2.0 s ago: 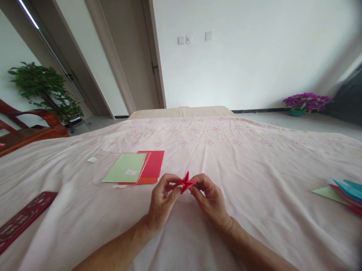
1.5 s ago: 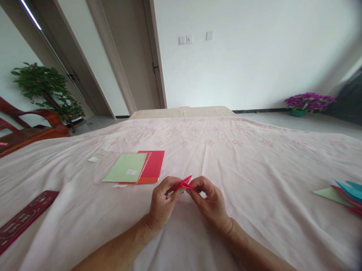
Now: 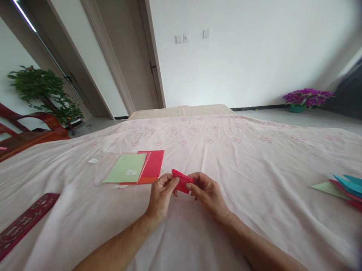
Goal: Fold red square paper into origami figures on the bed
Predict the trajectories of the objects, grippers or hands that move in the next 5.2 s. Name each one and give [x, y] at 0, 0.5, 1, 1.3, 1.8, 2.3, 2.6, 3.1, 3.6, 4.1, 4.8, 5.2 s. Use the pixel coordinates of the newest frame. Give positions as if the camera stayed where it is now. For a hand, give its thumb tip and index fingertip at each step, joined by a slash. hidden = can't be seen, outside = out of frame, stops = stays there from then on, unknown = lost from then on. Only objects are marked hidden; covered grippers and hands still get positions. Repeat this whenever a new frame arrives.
red origami paper figure: [183, 181] [184, 179] [183, 179] [183, 179] [182, 182] [178, 184] [179, 186] [186, 188] [183, 184] [188, 186] [181, 186] [181, 188]
left hand: [179, 178]/[181, 179] [183, 181]/[184, 176] [175, 176]/[183, 177] [176, 176]/[181, 173] [174, 174]/[181, 174] [186, 183]/[187, 177] [184, 184]/[185, 177] [185, 184]/[185, 175] [184, 183]/[183, 175] [181, 181]/[183, 171] [182, 183]/[182, 175] [181, 183]/[181, 178]
right hand: [187, 183]/[188, 183] [192, 179]/[193, 175] [193, 181]/[191, 179] [193, 181]/[190, 177] [192, 184]/[189, 182] [191, 183]/[191, 173] [185, 187]/[188, 171] [188, 179]/[189, 182] [184, 185]/[188, 186] [194, 182]/[191, 184] [197, 192]/[187, 184] [185, 183]/[185, 185]

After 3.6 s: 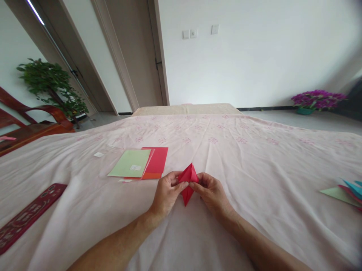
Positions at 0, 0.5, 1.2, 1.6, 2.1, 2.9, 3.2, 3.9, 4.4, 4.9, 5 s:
left hand: [189, 181]/[187, 173] [187, 178]/[188, 169] [188, 181]/[188, 173] [186, 180]/[186, 176] [185, 180]/[183, 173] [184, 178]/[176, 162] [185, 178]/[180, 165] [185, 176]/[185, 180] [187, 176]/[185, 184] [191, 174]/[187, 181] [190, 174]/[185, 183]
right hand: [189, 182]/[193, 184] [199, 180]/[197, 182] [203, 191]/[193, 182] [191, 181]/[190, 183] [193, 181]/[189, 178] [197, 175]/[194, 184] [196, 175]/[193, 178] [194, 175]/[196, 169] [194, 176]/[193, 176] [189, 181]/[192, 178] [189, 182]/[192, 178]

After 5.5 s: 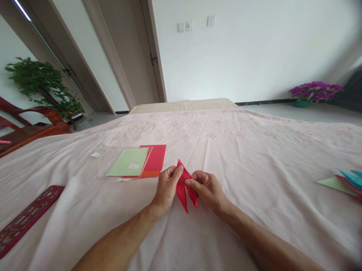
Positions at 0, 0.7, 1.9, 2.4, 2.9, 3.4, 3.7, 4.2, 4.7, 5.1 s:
red origami paper figure: [184, 184] [183, 181] [188, 176] [185, 176] [185, 178] [184, 176] [185, 175] [185, 173] [189, 169] [189, 167]
left hand: [183, 167]/[180, 179] [179, 169]/[175, 179] [184, 176]/[182, 180] [183, 176]/[182, 178] [189, 180]/[189, 176] [187, 176]/[187, 176] [189, 177]/[189, 176] [185, 173]/[189, 176] [191, 180]/[190, 166] [188, 177]/[188, 165]
right hand: [186, 179]/[192, 186] [187, 179]/[191, 187] [185, 186]/[188, 188] [189, 182]/[190, 174] [193, 177]/[192, 175] [192, 177]/[198, 179] [194, 175]/[196, 179] [195, 178]/[192, 178] [196, 173]/[191, 172] [193, 176]/[191, 183]

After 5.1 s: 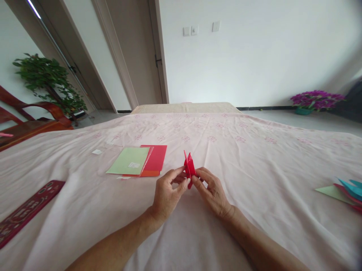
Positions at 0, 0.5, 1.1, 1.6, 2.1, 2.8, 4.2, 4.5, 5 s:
left hand: [188, 178]/[188, 166] [187, 178]/[189, 168] [186, 177]/[190, 169] [187, 175]/[188, 168] [184, 171]/[184, 171] [185, 170]/[185, 168] [185, 174]/[186, 173] [185, 173]/[184, 173] [189, 174]/[187, 174]
right hand: [193, 177]/[190, 184] [191, 179]/[189, 182] [193, 181]/[189, 178] [193, 177]/[190, 183] [194, 177]/[190, 182] [195, 174]/[189, 173] [192, 178]/[191, 180] [191, 178]/[191, 182] [189, 180]/[189, 179]

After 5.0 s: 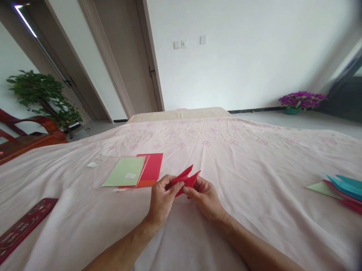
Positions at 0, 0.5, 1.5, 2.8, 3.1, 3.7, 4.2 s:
red origami paper figure: [186, 181] [185, 183] [184, 188] [183, 182] [182, 182] [179, 182] [181, 187]
left hand: [183, 181]/[182, 181] [182, 182]/[181, 182] [180, 181]/[178, 188] [180, 180]/[183, 181] [181, 180]/[181, 182] [180, 180]/[180, 181] [184, 184]/[185, 183]
right hand: [184, 187]/[184, 186] [195, 178]/[191, 179] [195, 175]/[194, 174] [182, 185]/[186, 185] [183, 183]/[185, 186] [181, 182]/[183, 189] [189, 176]/[189, 175]

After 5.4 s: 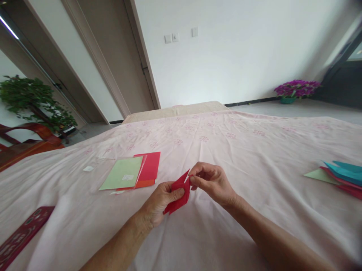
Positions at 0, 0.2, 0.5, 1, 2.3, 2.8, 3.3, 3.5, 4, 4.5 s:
red origami paper figure: [179, 192] [179, 191] [177, 185] [179, 188] [181, 191] [177, 186] [179, 190] [175, 189] [176, 189] [171, 189]
left hand: [185, 189]/[188, 189] [186, 188]/[188, 187] [182, 183]/[182, 183] [184, 186]/[182, 188] [185, 184]/[188, 189] [175, 175]/[179, 186] [181, 179]/[174, 188] [176, 177]/[168, 190] [175, 181]/[174, 187] [173, 176]/[173, 180]
right hand: [189, 178]/[191, 179] [192, 174]/[192, 176] [193, 169]/[190, 171] [188, 173]/[189, 177] [187, 169]/[188, 181] [180, 180]/[184, 182] [177, 182]/[182, 186] [177, 182]/[182, 193] [179, 188]/[182, 196] [184, 189]/[176, 184]

